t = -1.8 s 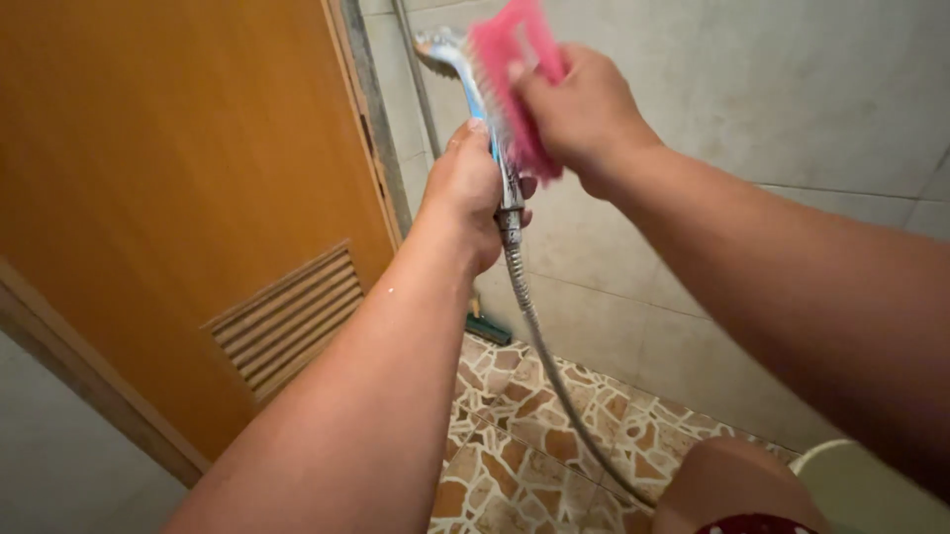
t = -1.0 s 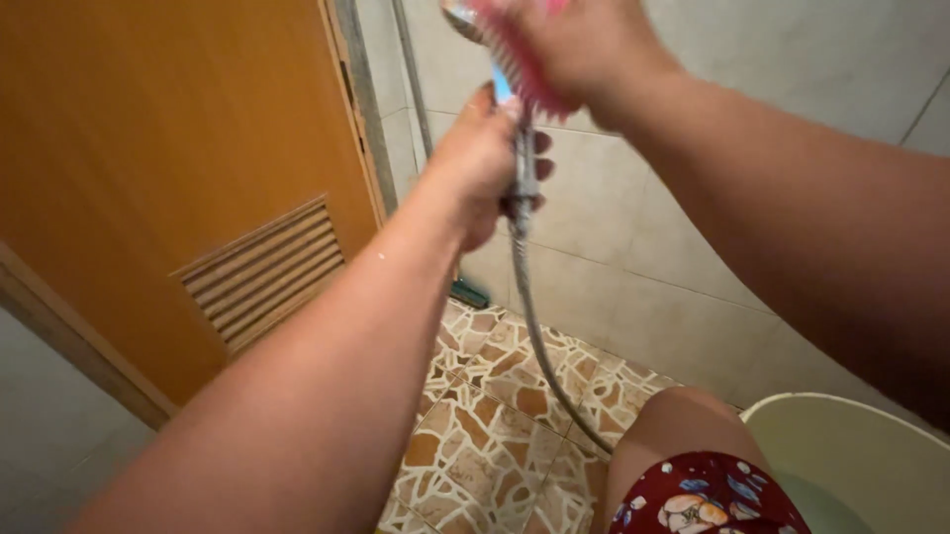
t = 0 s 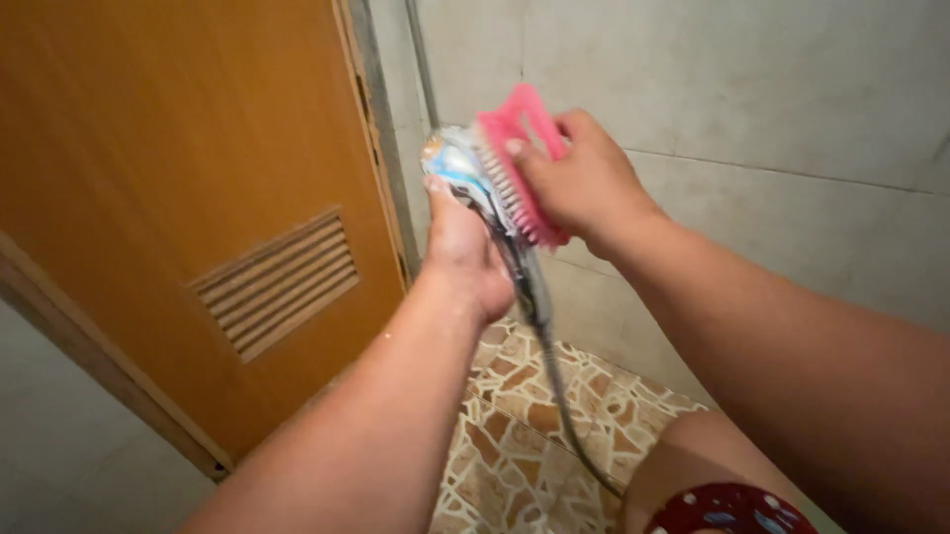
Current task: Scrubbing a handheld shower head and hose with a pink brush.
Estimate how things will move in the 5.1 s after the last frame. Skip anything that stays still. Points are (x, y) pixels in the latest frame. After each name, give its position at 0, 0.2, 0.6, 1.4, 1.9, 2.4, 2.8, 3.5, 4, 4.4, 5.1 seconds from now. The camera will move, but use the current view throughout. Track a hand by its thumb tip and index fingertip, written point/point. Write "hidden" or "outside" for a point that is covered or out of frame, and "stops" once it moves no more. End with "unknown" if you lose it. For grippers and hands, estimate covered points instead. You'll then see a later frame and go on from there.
pink scrub brush: (520, 163) (500, 139) (507, 107) (522, 42) (540, 60) (510, 127) (511, 78) (525, 104) (505, 131) (501, 104) (518, 149)
chrome shower head with hose: (497, 223) (497, 237) (488, 192) (488, 107) (504, 131) (505, 226) (504, 211) (505, 224) (519, 235) (505, 233) (514, 263)
left hand: (427, 163)/(520, 143) (430, 152)/(508, 145) (438, 118)/(512, 137) (429, 54)/(504, 101) (444, 43)/(510, 94) (437, 36)/(503, 84) (458, 35)/(502, 69) (497, 50)/(515, 71) (453, 41)/(497, 67) (469, 58)/(496, 83) (484, 104)/(507, 121)
right hand: (511, 142)/(548, 130) (471, 171)/(527, 99) (486, 100)/(517, 81) outside/(510, 8) outside/(491, 15) (511, 84)/(496, 110) (506, 40)/(491, 66) (523, 54)/(507, 92) (500, 82)/(484, 113) (500, 58)/(486, 85) (514, 105)/(501, 142)

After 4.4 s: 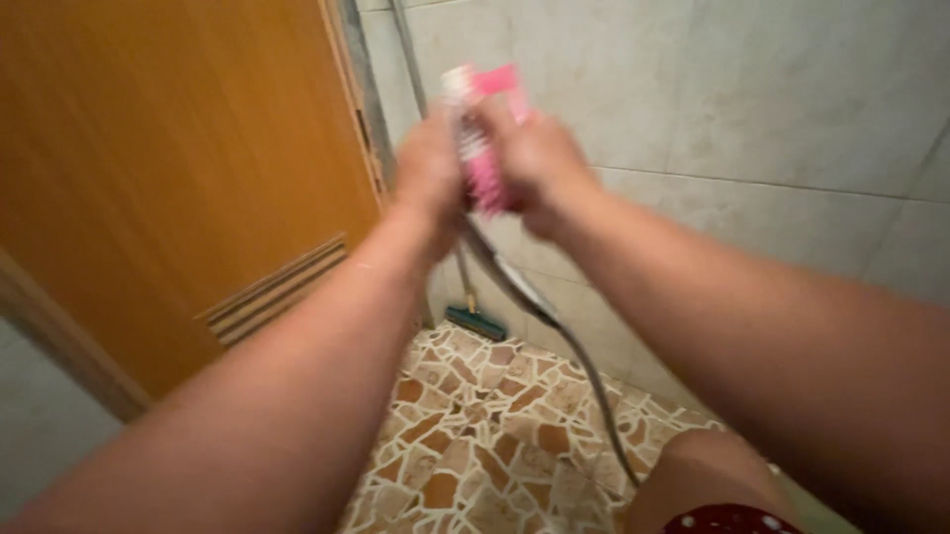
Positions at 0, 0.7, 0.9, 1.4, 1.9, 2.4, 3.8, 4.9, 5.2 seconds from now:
pink scrub brush: (481, 141) (500, 182) (482, 217) (485, 215) (485, 213) (456, 219) (494, 238) (485, 210) (475, 201)
chrome shower head with hose: (493, 263) (502, 291) (504, 310) (500, 303) (500, 311) (499, 292) (497, 293) (514, 287) (509, 289)
left hand: (448, 101)/(476, 122) (465, 142)/(489, 157) (449, 155)/(469, 170) (458, 151)/(465, 159) (454, 168)/(477, 177) (422, 142)/(444, 159) (464, 165)/(452, 137) (441, 140)/(447, 143) (448, 155)/(454, 160)
right hand: (476, 100)/(466, 124) (492, 142)/(484, 177) (482, 176)/(467, 195) (478, 171)/(461, 200) (482, 178)/(469, 200) (447, 188)/(447, 222) (481, 184)/(481, 221) (488, 173)/(476, 209) (478, 167)/(470, 199)

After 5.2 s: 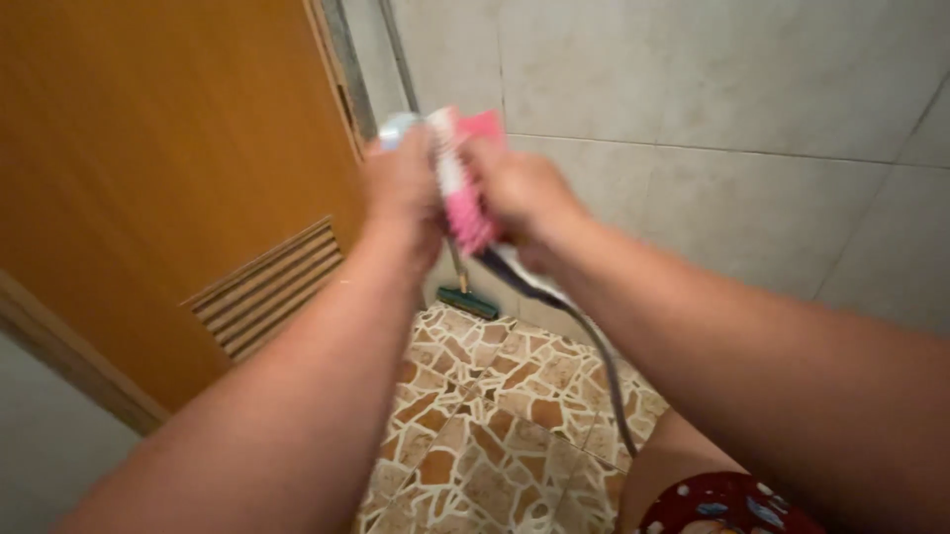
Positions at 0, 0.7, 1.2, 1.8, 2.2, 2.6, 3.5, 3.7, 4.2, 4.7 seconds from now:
pink scrub brush: (463, 178) (489, 160) (467, 167) (473, 134) (516, 117) (486, 121) (488, 108) (486, 98) (472, 140) (496, 177)
chrome shower head with hose: (500, 268) (485, 255) (496, 280) (486, 242) (506, 223) (493, 214) (495, 231) (492, 234) (441, 169) (427, 169)
left hand: (433, 130)/(440, 136) (424, 110)/(463, 157) (454, 129)/(461, 128) (421, 118)/(452, 109) (473, 94)/(461, 96) (463, 58)/(434, 99) (462, 61)/(446, 102) (461, 59)/(483, 90) (397, 29)/(417, 52) outside/(362, 22)
right hand: (466, 141)/(458, 176) (499, 115)/(482, 150) (453, 158)/(465, 175) (470, 129)/(483, 139) (515, 69)/(500, 96) (487, 68)/(473, 104) (485, 59)/(469, 88) (494, 43)/(469, 74) (472, 97)/(459, 143) (494, 130)/(456, 181)

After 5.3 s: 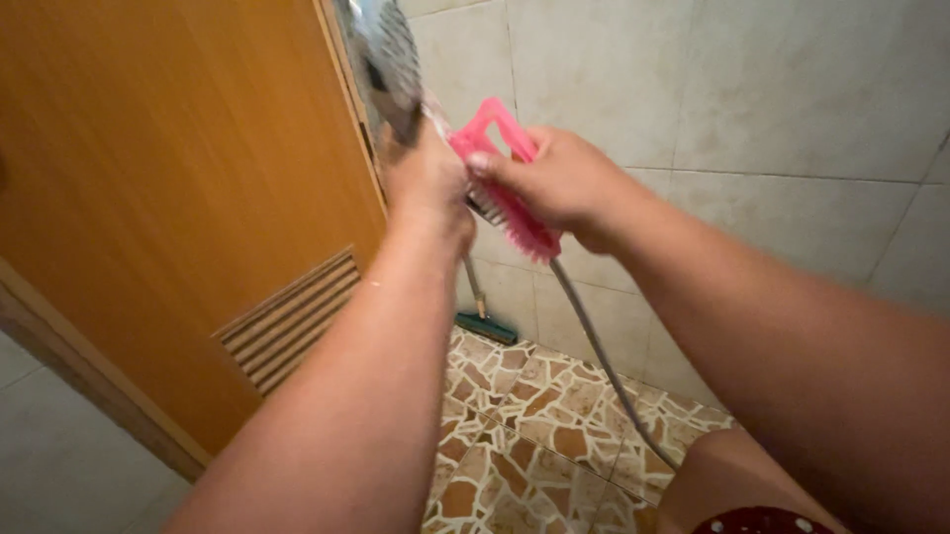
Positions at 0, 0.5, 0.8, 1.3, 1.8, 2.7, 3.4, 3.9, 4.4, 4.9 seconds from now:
pink scrub brush: (502, 178) (544, 190) (547, 215) (593, 218) (553, 197) (547, 191) (561, 198) (572, 206) (540, 226) (515, 223)
chrome shower head with hose: (408, 111) (464, 162) (470, 194) (432, 195) (426, 209) (423, 219) (426, 212) (438, 197) (412, 217) (405, 218)
left hand: (426, 100)/(426, 100) (377, 76)/(421, 126) (394, 128)/(451, 165) (440, 152)/(493, 182) (472, 157)/(492, 175) (462, 162)/(497, 165) (454, 165)/(503, 168) (477, 155)/(506, 154) (421, 166)/(494, 166) (409, 156)/(495, 162)
right hand: (472, 160)/(485, 183) (524, 158)/(523, 161) (541, 184)/(542, 190) (584, 177)/(585, 197) (543, 167)/(554, 178) (537, 165)/(542, 170) (541, 171)/(550, 183) (559, 168)/(562, 194) (525, 193)/(519, 219) (508, 194)/(514, 207)

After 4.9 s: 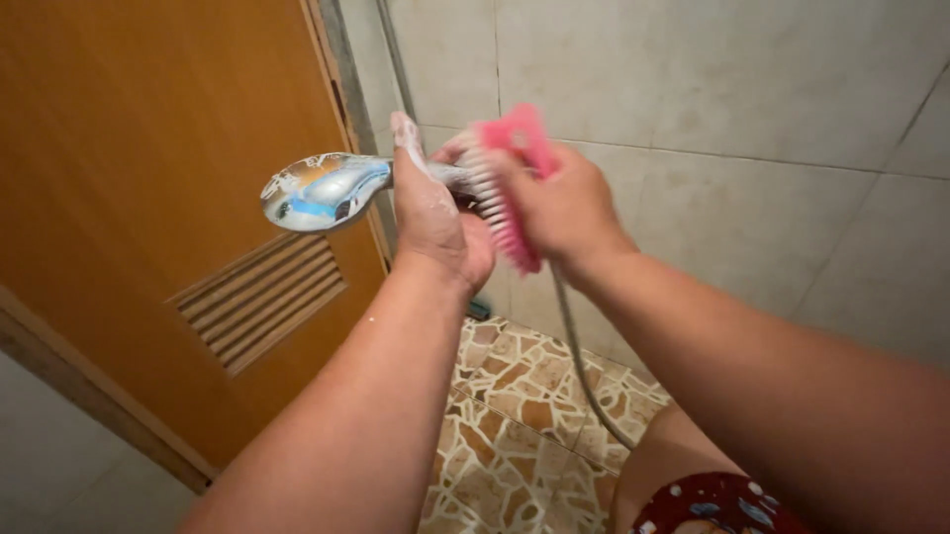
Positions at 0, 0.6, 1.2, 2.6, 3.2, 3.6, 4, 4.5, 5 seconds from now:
pink scrub brush: (503, 187) (542, 186) (524, 184) (543, 203) (557, 181) (548, 191) (535, 157) (501, 123) (551, 183)
chrome shower head with hose: (386, 175) (386, 190) (380, 197) (417, 221) (393, 163) (412, 162) (401, 174) (404, 184) (488, 116)
left hand: (393, 105)/(485, 120) (431, 131)/(448, 139) (453, 154)/(468, 155) (460, 142)/(492, 148) (439, 76)/(461, 86) (466, 76)/(495, 100) (442, 77)/(482, 73) (473, 59)/(524, 67) (465, 43)/(500, 76)
right hand: (497, 154)/(503, 169) (536, 147)/(536, 158) (527, 140)/(509, 162) (537, 162)/(531, 190) (542, 137)/(542, 172) (537, 133)/(531, 167) (526, 111)/(521, 153) (492, 77)/(500, 104) (551, 142)/(537, 171)

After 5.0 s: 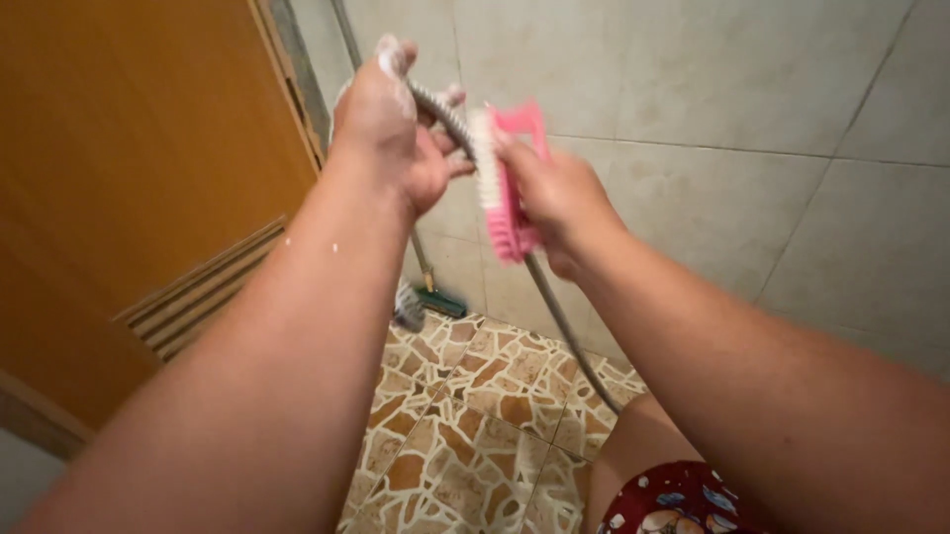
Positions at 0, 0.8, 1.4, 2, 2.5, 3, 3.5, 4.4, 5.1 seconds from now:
pink scrub brush: (506, 181) (523, 165) (519, 95) (508, 143) (462, 150) (521, 182) (465, 152) (506, 168) (516, 182)
chrome shower head with hose: (438, 113) (458, 101) (454, 62) (453, 132) (367, 179) (442, 133) (378, 179) (372, 153) (422, 109)
left hand: (406, 36)/(448, 71) (434, 50)/(465, 91) (423, 5)/(465, 13) (422, 86)/(467, 82) (413, 95)/(462, 93) (392, 103)/(433, 103) (439, 86)/(486, 100) (428, 93)/(469, 111) (365, 48)/(406, 37)
right hand: (502, 139)/(492, 169) (498, 103)/(494, 142) (501, 38)/(494, 88) (487, 105)/(492, 146) (440, 109)/(458, 145) (502, 135)/(502, 173) (448, 106)/(455, 147) (487, 121)/(493, 171) (496, 131)/(503, 179)

